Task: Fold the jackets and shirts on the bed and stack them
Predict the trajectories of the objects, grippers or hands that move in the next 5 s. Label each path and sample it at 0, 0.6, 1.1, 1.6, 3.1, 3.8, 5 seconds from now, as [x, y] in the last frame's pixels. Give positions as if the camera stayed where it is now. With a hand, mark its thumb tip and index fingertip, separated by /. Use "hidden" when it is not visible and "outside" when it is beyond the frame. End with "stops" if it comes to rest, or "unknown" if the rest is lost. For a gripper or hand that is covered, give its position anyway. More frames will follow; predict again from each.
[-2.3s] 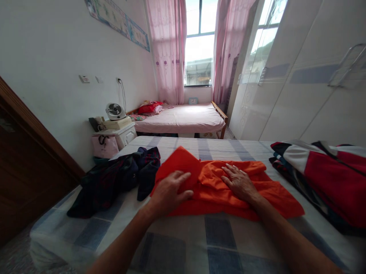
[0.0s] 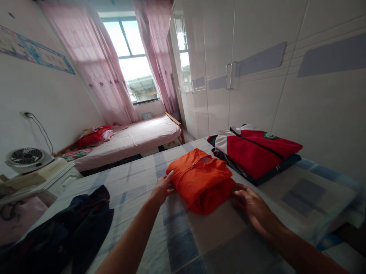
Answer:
orange zip jacket: [200, 180] [183, 186] [160, 210] [162, 209] [163, 208] [161, 212] [171, 209]
left hand: [174, 169]/[174, 176] [159, 193]/[156, 186] [136, 209]/[138, 207] [143, 196]/[140, 180] [145, 191]/[142, 180] [148, 187]/[144, 175] [155, 195]/[158, 185]
right hand: [233, 193]/[234, 186] [203, 172]/[201, 170] [202, 178]/[199, 179] [211, 207]/[203, 200] [210, 199]/[207, 197] [191, 180]/[188, 168] [184, 180]/[188, 170]

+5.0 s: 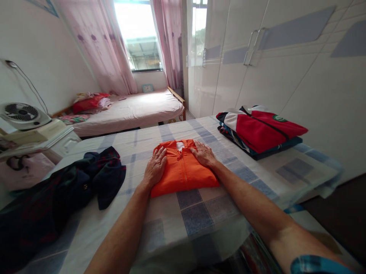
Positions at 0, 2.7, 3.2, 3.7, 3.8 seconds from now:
orange zip jacket: [182, 167] [256, 76] [259, 116] stops
left hand: [165, 158]/[166, 151] [186, 174]/[193, 167] stops
right hand: [191, 149]/[194, 142] [266, 89]/[266, 85] [259, 133]/[261, 133] [187, 152]/[185, 150] [186, 153]/[183, 151]

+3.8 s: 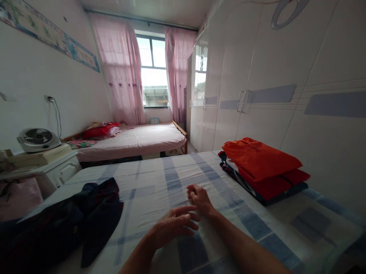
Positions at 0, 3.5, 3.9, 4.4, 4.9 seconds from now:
dark navy and red plaid shirt: [69, 223] hidden [127, 244] [130, 238] [154, 221]
right hand: [189, 191]/[186, 189] [192, 194]/[188, 191] [169, 193]/[168, 188] [144, 198]/[146, 200] [216, 168]/[221, 171]

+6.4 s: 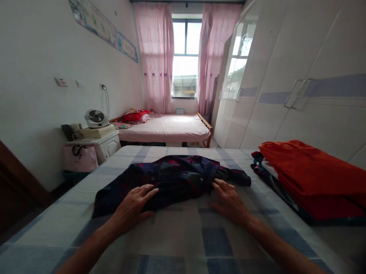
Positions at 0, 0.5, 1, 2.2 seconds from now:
dark navy and red plaid shirt: [169, 181] [176, 176] [169, 220] [174, 221]
left hand: [151, 208]/[158, 190] [156, 180]/[161, 177] [151, 192]/[143, 180] [100, 209]/[101, 210]
right hand: [214, 200]/[211, 185] [231, 157]/[228, 155] [217, 147]/[216, 146] unknown

